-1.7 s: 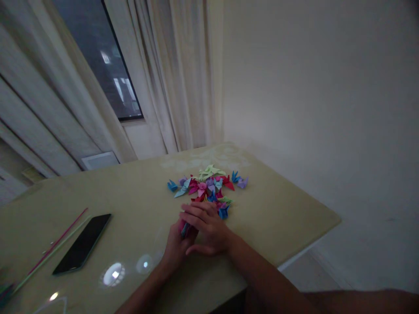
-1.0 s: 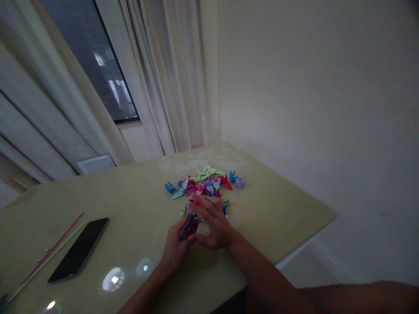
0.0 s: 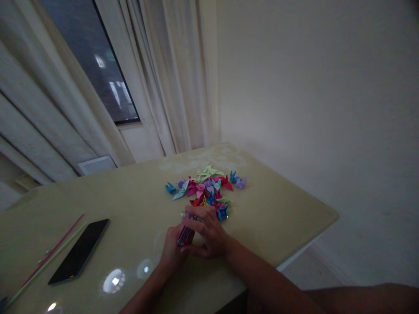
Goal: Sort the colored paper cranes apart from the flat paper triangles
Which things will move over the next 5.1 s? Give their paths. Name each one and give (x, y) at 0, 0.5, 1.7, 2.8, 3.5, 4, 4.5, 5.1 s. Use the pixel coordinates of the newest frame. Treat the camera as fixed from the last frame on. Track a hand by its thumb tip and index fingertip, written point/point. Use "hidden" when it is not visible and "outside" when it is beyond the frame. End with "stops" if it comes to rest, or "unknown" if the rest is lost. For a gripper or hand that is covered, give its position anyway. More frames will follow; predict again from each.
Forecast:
left hand: (197, 231)/(188, 241) (194, 228)/(195, 228) (192, 232)/(195, 233) (197, 236)/(190, 245) (197, 236)/(190, 244) (192, 233)/(191, 228) stops
right hand: (180, 255)/(181, 221) (176, 256)/(172, 229) (179, 249)/(174, 225) (178, 252)/(181, 231) (179, 249)/(182, 232) (182, 249)/(178, 230) (182, 245)/(174, 221) (181, 246)/(173, 221)

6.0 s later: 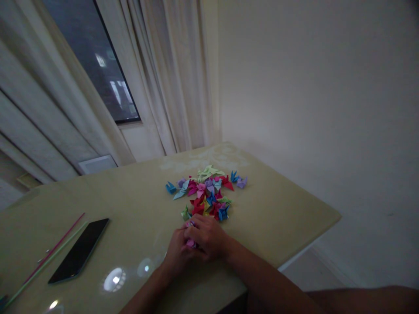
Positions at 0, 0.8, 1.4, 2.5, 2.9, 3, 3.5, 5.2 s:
stack of flat colored paper triangles: (191, 237) (195, 232) (193, 211) (189, 213) stops
left hand: (202, 237)/(199, 245) (202, 233)/(200, 240) (192, 214)/(195, 232) (184, 211)/(188, 222) (191, 216)/(192, 226) (184, 214)/(190, 228) (181, 213)/(188, 229) (191, 216)/(190, 217)
right hand: (180, 254)/(186, 239) (186, 237)/(190, 231) (199, 206)/(200, 197) (195, 210)/(196, 196) stops

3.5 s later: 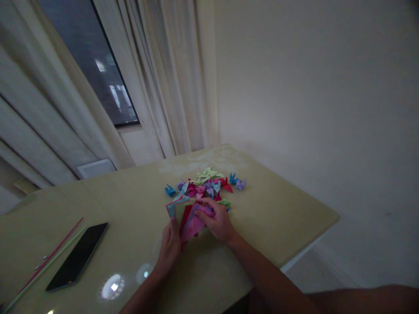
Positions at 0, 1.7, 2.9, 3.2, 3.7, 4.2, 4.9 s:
stack of flat colored paper triangles: (188, 217) (186, 215) (200, 219) (197, 230) (190, 227) (188, 225) (198, 216)
left hand: (180, 215)/(187, 232) (190, 218)/(189, 220) unknown
right hand: (194, 212)/(194, 200) (195, 212)/(194, 198) (196, 222)/(195, 200) (189, 244)/(187, 212) (190, 228)/(185, 217) (189, 229)/(186, 204) (201, 210)/(197, 208)

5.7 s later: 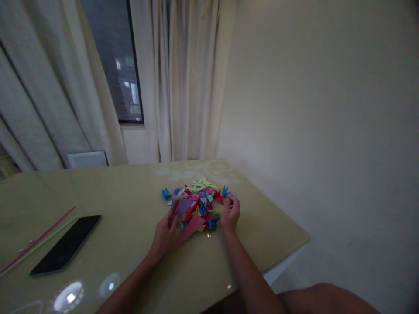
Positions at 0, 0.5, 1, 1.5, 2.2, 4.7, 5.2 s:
stack of flat colored paper triangles: (179, 208) (178, 206) (177, 207) (196, 175) (182, 178) (188, 212) (167, 208)
pile of colored paper cranes: (202, 203) (202, 203) (202, 203) (203, 203) (200, 206) (187, 214) (185, 209)
left hand: (180, 213)/(181, 211) (180, 212)/(179, 206) (182, 210)/(181, 205) (200, 177)/(197, 182) (186, 179)/(182, 183) (194, 220)/(191, 199) (167, 203)/(159, 195)
right hand: (229, 199)/(227, 198) (216, 177)/(214, 176) (198, 182)/(196, 178) (219, 182)/(219, 176) (216, 183)/(219, 181) (193, 217)/(187, 192) (205, 198)/(208, 182)

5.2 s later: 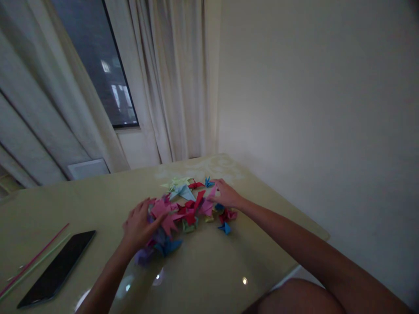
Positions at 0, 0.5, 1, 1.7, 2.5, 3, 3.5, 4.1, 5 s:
stack of flat colored paper triangles: (166, 215) (175, 221) (179, 219) stops
left hand: (164, 211)/(156, 202) (170, 223)/(153, 207) (170, 220)/(163, 207) (170, 222)/(168, 208) stops
right hand: (207, 200)/(208, 181) (192, 200)/(194, 190) (187, 221)/(190, 196) (189, 225)/(189, 198) (193, 223)/(188, 199) stops

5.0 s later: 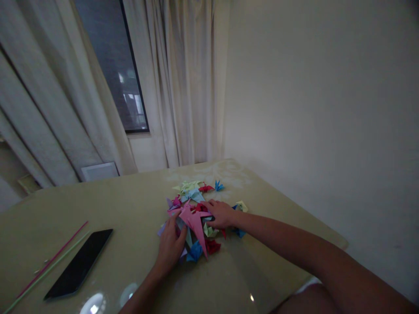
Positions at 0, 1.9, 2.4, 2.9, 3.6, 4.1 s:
stack of flat colored paper triangles: (194, 222) (192, 224) (169, 217) (181, 215) (185, 210) (181, 206)
pile of colored paper cranes: (199, 219) (199, 219) (191, 222) (195, 213) (197, 213) (190, 215)
left hand: (184, 224)/(183, 211) (197, 237)/(189, 211) unknown
right hand: (206, 225)/(200, 203) (198, 217)/(195, 208) (200, 255)/(184, 214) (203, 207)/(196, 194) (235, 225)/(223, 198) (190, 227)/(183, 213)

